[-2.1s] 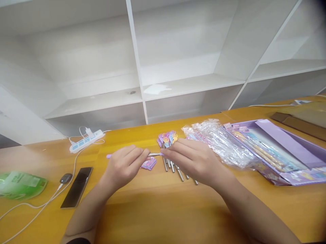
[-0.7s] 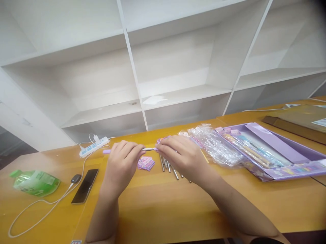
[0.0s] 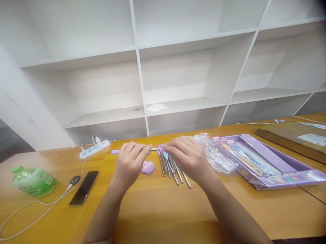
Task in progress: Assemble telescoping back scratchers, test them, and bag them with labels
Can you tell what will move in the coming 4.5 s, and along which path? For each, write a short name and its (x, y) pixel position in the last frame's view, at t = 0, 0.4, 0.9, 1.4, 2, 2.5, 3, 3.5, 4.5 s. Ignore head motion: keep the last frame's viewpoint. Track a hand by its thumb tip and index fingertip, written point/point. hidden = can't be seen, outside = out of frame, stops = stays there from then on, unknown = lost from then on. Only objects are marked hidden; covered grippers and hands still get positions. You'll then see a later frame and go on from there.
purple telescoping back scratcher: (151, 150) (152, 147) (151, 137) (151, 130) (166, 127) (160, 125) (163, 127) (158, 134) (147, 156)
left hand: (148, 150)/(152, 147) (144, 146)/(148, 147) (132, 137)/(135, 137) (114, 135)/(118, 134) (94, 140)/(95, 137) (95, 139)/(92, 138) (98, 139)/(100, 138) (116, 145)/(119, 144) (143, 156)/(147, 156)
right hand: (169, 148)/(163, 148) (168, 145)/(164, 147) (173, 134)/(172, 137) (191, 127)/(191, 128) (234, 114)/(237, 113) (228, 114)/(230, 112) (226, 114)/(230, 114) (198, 124)/(198, 125) (161, 154)/(159, 159)

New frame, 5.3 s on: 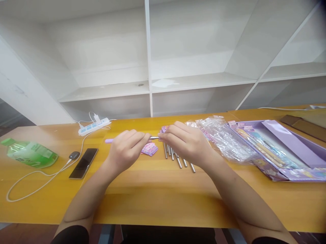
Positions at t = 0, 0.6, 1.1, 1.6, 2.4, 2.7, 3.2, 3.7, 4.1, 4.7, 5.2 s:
purple telescoping back scratcher: (150, 138) (150, 138) (149, 130) (150, 130) (163, 139) (161, 134) (159, 131) (159, 136) (159, 136) (162, 135) (156, 131)
clear plastic sleeve bag: (199, 147) (199, 147) (199, 147) (201, 146) (182, 116) (159, 110) (138, 94) (87, 84) (67, 104) (117, 113) (126, 120)
left hand: (147, 139)/(151, 141) (150, 140)/(150, 140) (145, 136)/(144, 134) (144, 136)/(144, 133) (167, 147)/(167, 149) (164, 140)/(162, 146) (160, 137)/(158, 144) (137, 122)/(138, 126) (134, 121)/(138, 124) (142, 126)/(145, 127) (137, 123)/(141, 125)
right hand: (166, 136)/(162, 140) (163, 137)/(164, 138) (194, 114)/(195, 115) (189, 139)/(198, 141) (177, 118)/(183, 104) (178, 112)/(178, 113) (161, 120)/(161, 126) (159, 137)/(157, 145) (157, 135)/(153, 135) (159, 133)/(157, 133) (159, 138)/(161, 129)

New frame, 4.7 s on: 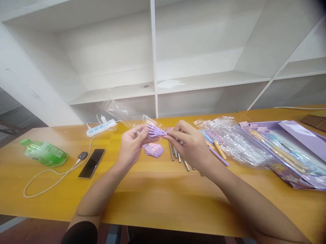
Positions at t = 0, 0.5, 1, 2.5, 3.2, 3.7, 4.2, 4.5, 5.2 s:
purple telescoping back scratcher: (170, 136) (163, 132) (154, 128) (141, 123) (137, 122) (144, 123) (148, 123) (146, 123) (147, 118)
clear plastic sleeve bag: (125, 115) (134, 121) (137, 123) (136, 120) (134, 118) (138, 117) (142, 115) (141, 116) (143, 111)
left hand: (149, 127)/(152, 129) (145, 125)/(148, 126) (151, 128)/(155, 130) (149, 126)/(151, 127) (146, 125)/(147, 127) (154, 131)/(157, 132) (171, 157)/(165, 137) (172, 150)/(165, 133) (167, 143)/(162, 133)
right hand: (166, 135)/(164, 135) (167, 140)/(168, 130) (169, 136)/(175, 133) (172, 138)/(171, 142) (170, 142)/(166, 146) (164, 146)/(164, 146) (165, 144)/(169, 145) (162, 144)/(167, 140) (161, 142)/(163, 129)

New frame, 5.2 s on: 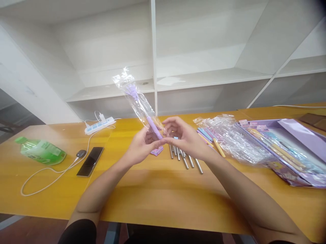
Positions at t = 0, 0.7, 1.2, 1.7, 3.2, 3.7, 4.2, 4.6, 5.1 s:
purple telescoping back scratcher: (146, 115) (149, 113) (152, 113) (148, 129) (148, 160) (149, 162) (151, 171) (160, 173) (156, 167)
clear plastic sleeve bag: (142, 108) (144, 104) (148, 101) (147, 122) (148, 155) (149, 157) (151, 165) (160, 168) (155, 162)
left hand: (166, 141)/(161, 131) (162, 145)/(164, 138) (161, 145)/(168, 136) (142, 126)/(144, 120) (144, 124)/(143, 129) (144, 122)/(141, 134) (153, 128)/(149, 141) (157, 130)/(154, 130) (148, 123)/(146, 127)
right hand: (161, 140)/(162, 127) (165, 140)/(162, 153) (167, 142)/(167, 155) (158, 157)/(161, 164) (158, 182)/(159, 187) (157, 184)/(159, 190) (162, 135)/(160, 122) (162, 126)/(161, 130) (157, 149)/(156, 147)

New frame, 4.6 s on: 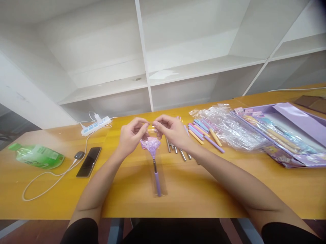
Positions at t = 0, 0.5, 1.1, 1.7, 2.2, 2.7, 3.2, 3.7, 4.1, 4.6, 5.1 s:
purple telescoping back scratcher: (155, 167) (151, 162) (150, 162) (151, 163) (151, 166) (153, 169) (152, 169) (158, 167) (156, 158) (151, 153) (152, 153)
clear plastic sleeve bag: (154, 163) (150, 158) (150, 158) (151, 159) (151, 162) (152, 165) (152, 164) (157, 162) (156, 154) (151, 149) (152, 149)
pink paper label: hidden hidden (157, 139) (150, 120) (147, 126) (147, 133) (146, 136) (152, 133) (153, 126) (150, 124) (153, 125)
left hand: (149, 125)/(147, 126) (139, 119)/(139, 124) (139, 119)/(139, 125) (142, 121)/(143, 125) (142, 122)/(148, 128) (143, 124)/(150, 129) (142, 123)/(148, 127) (148, 125)/(151, 124) (158, 133)/(158, 128) (153, 131)/(154, 127) (155, 133)/(155, 127)
right hand: (153, 121)/(154, 125) (154, 144)/(153, 142) (156, 141)/(157, 140) (156, 124)/(157, 120) (159, 126)/(154, 126) (157, 131)/(152, 131) (155, 136)/(149, 135) (156, 126)/(155, 127) (160, 122)/(152, 124) (158, 129)/(151, 128) (154, 126)/(153, 119)

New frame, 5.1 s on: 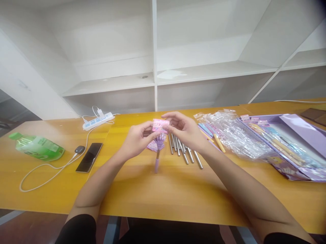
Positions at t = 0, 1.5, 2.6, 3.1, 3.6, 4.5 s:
purple telescoping back scratcher: (158, 154) (153, 153) (298, 121) hidden hidden hidden
clear plastic sleeve bag: (158, 150) (154, 149) (293, 117) hidden hidden hidden
pink paper label: (160, 125) (159, 126) (273, 100) hidden hidden hidden
blue-headed metal scratcher rod: (198, 159) (198, 159) (198, 159) (198, 159) (198, 159) (210, 146)
left hand: (162, 133)/(163, 127) (158, 132)/(159, 125) (149, 122)/(148, 117) stops
right hand: (163, 126)/(161, 119) (164, 127)/(164, 124) (282, 118)/(288, 119) (257, 119)/(262, 119) (196, 135)/(203, 136) (191, 135)/(199, 139)

